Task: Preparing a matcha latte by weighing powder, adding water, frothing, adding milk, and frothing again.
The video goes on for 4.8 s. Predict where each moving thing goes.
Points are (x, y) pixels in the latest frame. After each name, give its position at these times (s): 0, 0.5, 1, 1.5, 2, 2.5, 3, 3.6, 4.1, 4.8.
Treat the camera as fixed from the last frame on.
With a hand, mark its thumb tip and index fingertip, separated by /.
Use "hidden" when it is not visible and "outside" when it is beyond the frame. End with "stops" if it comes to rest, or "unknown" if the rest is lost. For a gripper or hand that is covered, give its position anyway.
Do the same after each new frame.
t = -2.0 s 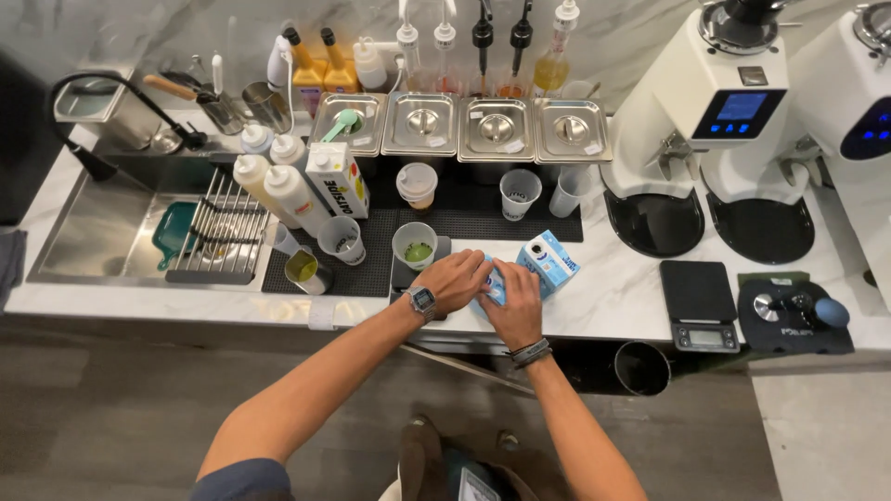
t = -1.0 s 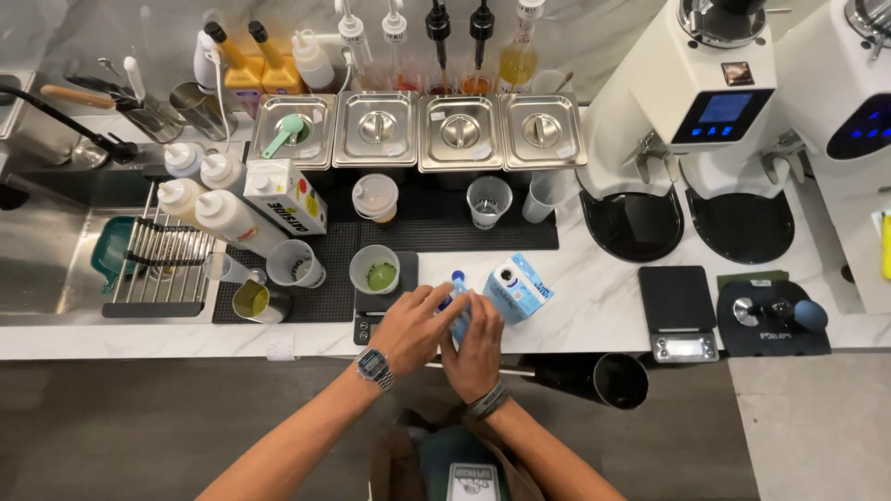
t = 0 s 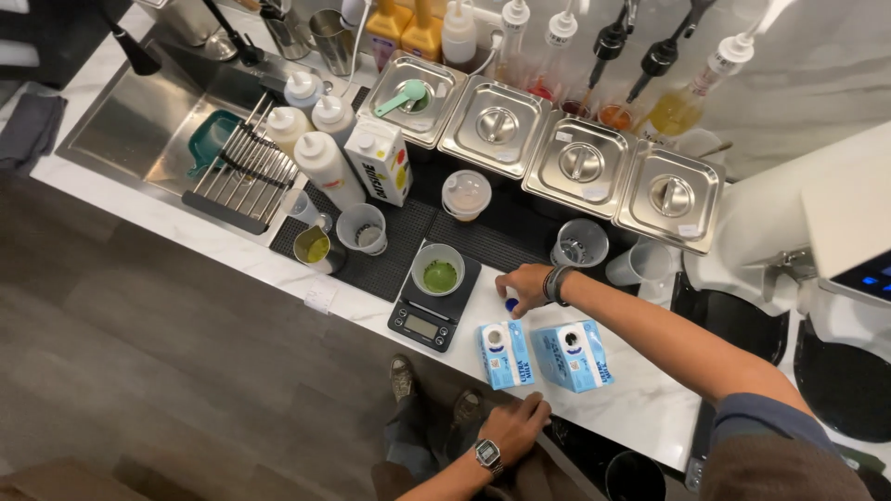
blue Ultra Milk carton: (571, 356) (571, 356) (571, 356) (573, 349) (529, 485) (329, 376) (385, 363) (434, 293) (453, 286) (432, 409)
blue carton cap: (511, 303) (536, 274) (623, 492) hidden hidden hidden hidden hidden hidden hidden
blue carton cap: (494, 368) (529, 389) stops
clear plastic measuring jigger: (299, 207) (299, 207) (299, 207) (299, 207) (303, 195) (338, 330) (378, 327) (387, 306) (391, 317) (399, 351)
left hand: (548, 412)/(541, 410) (528, 405)/(534, 400) (552, 451)/(551, 443) (381, 370)/(363, 375) (316, 209)/(304, 187) (341, 341)/(333, 305) (378, 337)/(376, 305) (398, 317)/(388, 286) (409, 328)/(395, 292) (410, 370)/(399, 326)
right hand: (514, 318)/(506, 297) (531, 286)/(535, 269) (614, 490)/(629, 486) (565, 361)/(614, 367) (555, 500)/outside (368, 394)/(382, 344) (377, 350)/(384, 303) (383, 291)/(402, 268) (384, 268)/(396, 279) (404, 345)/(435, 311)

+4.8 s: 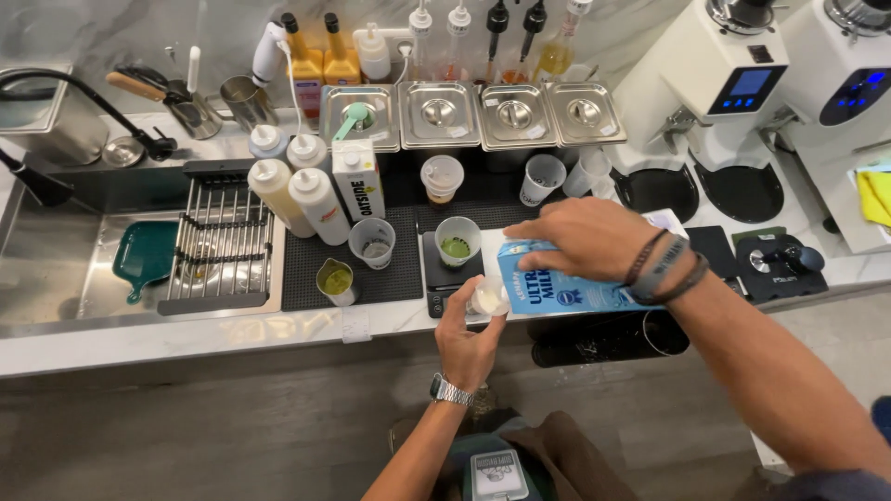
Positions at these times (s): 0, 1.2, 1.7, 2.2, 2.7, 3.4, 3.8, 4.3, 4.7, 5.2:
blue Ultra Milk carton: (540, 278) (540, 278) (542, 277) (579, 293) (586, 308) (578, 302) (568, 283) (551, 218) (545, 232) (550, 232)
blue Ultra Milk carton: (578, 276) (628, 235) stops
clear plastic measuring jigger: (487, 298) (468, 292) (467, 291) (512, 282) (524, 287) (507, 286) (508, 273) (488, 266) (481, 252) (484, 262)
left hand: (504, 307)/(478, 277) (487, 300)/(457, 273) (484, 301)/(458, 272) (519, 294)/(503, 263) (530, 296)/(514, 267) (520, 290)/(496, 274) (525, 280)/(497, 263) (498, 257)/(481, 268) (470, 236)/(481, 257) (498, 259)/(476, 265)
right hand: (518, 260)/(516, 235) (604, 298)/(637, 280) (535, 288)/(575, 270) (584, 308)/(609, 266) (576, 309)/(596, 260) (563, 296)/(576, 254) (567, 276)/(593, 242) (549, 223)/(583, 207) (538, 246)/(573, 224) (556, 309)/(557, 300)

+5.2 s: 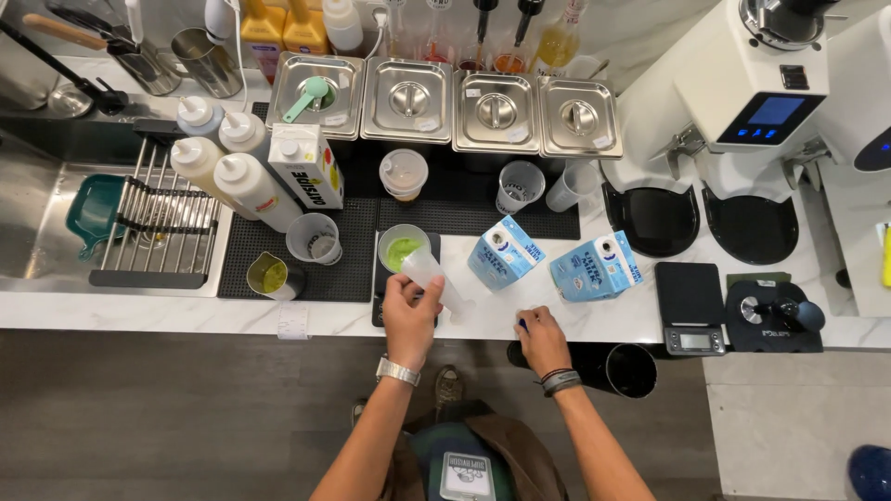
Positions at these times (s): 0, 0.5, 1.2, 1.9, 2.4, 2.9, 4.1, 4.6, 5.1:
blue Ultra Milk carton: (505, 253) (498, 253) (507, 237) (517, 183) (323, 148) (360, 180) (348, 187) (354, 178) (354, 178)
blue carton cap: (522, 324) (508, 229) (504, 222) (514, 155) (303, 110) (359, 152) (334, 140) hidden hidden
clear plastic measuring jigger: (430, 276) (470, 288) stops
clear plastic cup of matcha: (404, 249) (404, 249) (404, 249) (404, 249) (404, 249) (404, 249) (383, 286) (43, 359) outside
left hand: (441, 277)/(420, 278) (481, 306)/(451, 272) (525, 265)/(494, 195) (543, 212)/(517, 105) (354, 183)/(310, 65) (359, 201)/(364, 128) (396, 309)/(354, 261) (44, 386)/outside outside
right hand: (515, 326)/(519, 315) (500, 238)/(510, 230) (491, 232)/(514, 222) (507, 172)/(511, 145) (329, 137)/(330, 98) (356, 160)/(386, 153) (332, 140)/(360, 130) (335, 133)/(371, 162) (81, 241)/(99, 249)

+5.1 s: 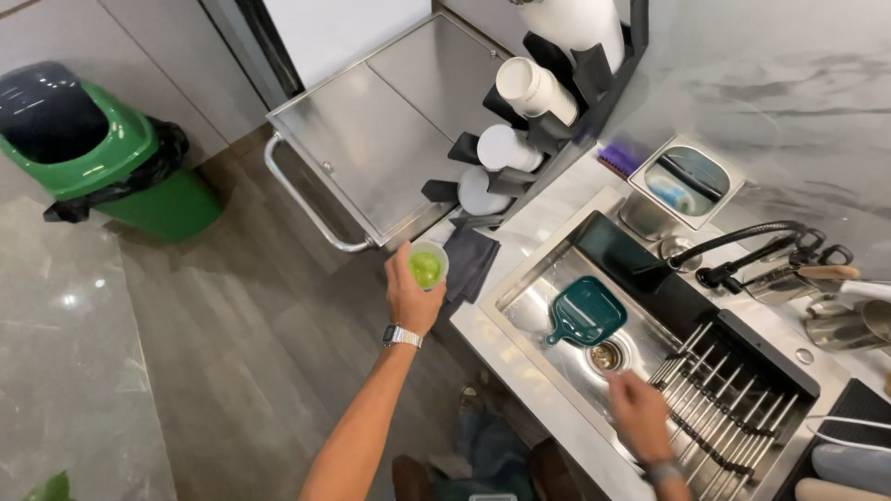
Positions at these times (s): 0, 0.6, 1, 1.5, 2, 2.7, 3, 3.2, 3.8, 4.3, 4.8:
clear plastic cup of matcha: (425, 266) (415, 241) stops
left hand: (441, 283)/(406, 244) (433, 263)/(390, 216) (488, 372)/(491, 354) (585, 411)/(582, 398) (588, 421)/(582, 410) (593, 446)/(589, 434) outside outside outside outside outside
right hand: (612, 376)/(609, 385) (443, 283)/(467, 260) (604, 320)/(610, 308) outside outside outside outside outside outside outside outside

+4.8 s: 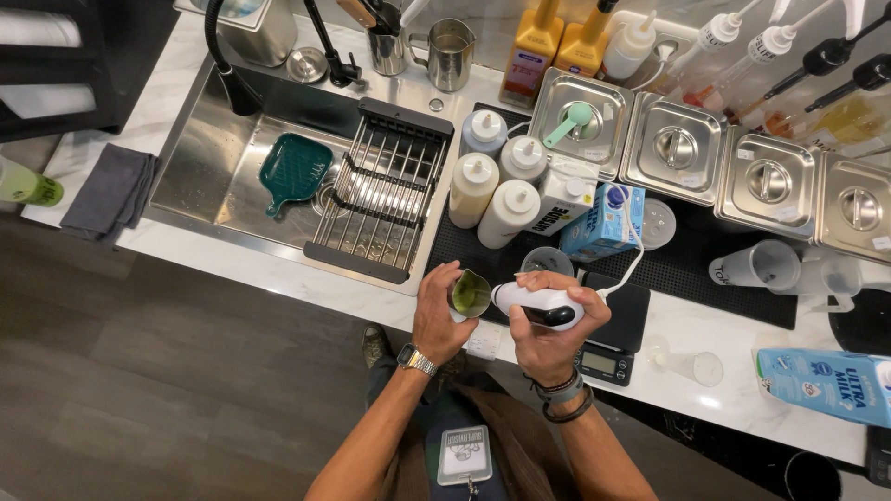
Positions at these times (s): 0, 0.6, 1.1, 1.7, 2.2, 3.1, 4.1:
white electric frother: (539, 306) (537, 303) (520, 295) (493, 300) (493, 312) (496, 328) (489, 343)
small steel pitcher of matcha: (469, 294) (468, 291) (460, 288) (448, 294) (449, 296) (449, 301) (447, 305)
left hand: (472, 311)/(462, 271) (474, 308)/(460, 270) (470, 306)/(449, 268) (465, 307)/(437, 276) (455, 311)/(441, 275) (458, 316)/(442, 283) (456, 320)/(440, 288)
right hand: (512, 302)/(570, 289) (508, 299)/(565, 287) (499, 295)/(554, 283) (484, 299)/(539, 286) (485, 303)/(539, 288) (486, 314)/(541, 301) (487, 320)/(541, 309)

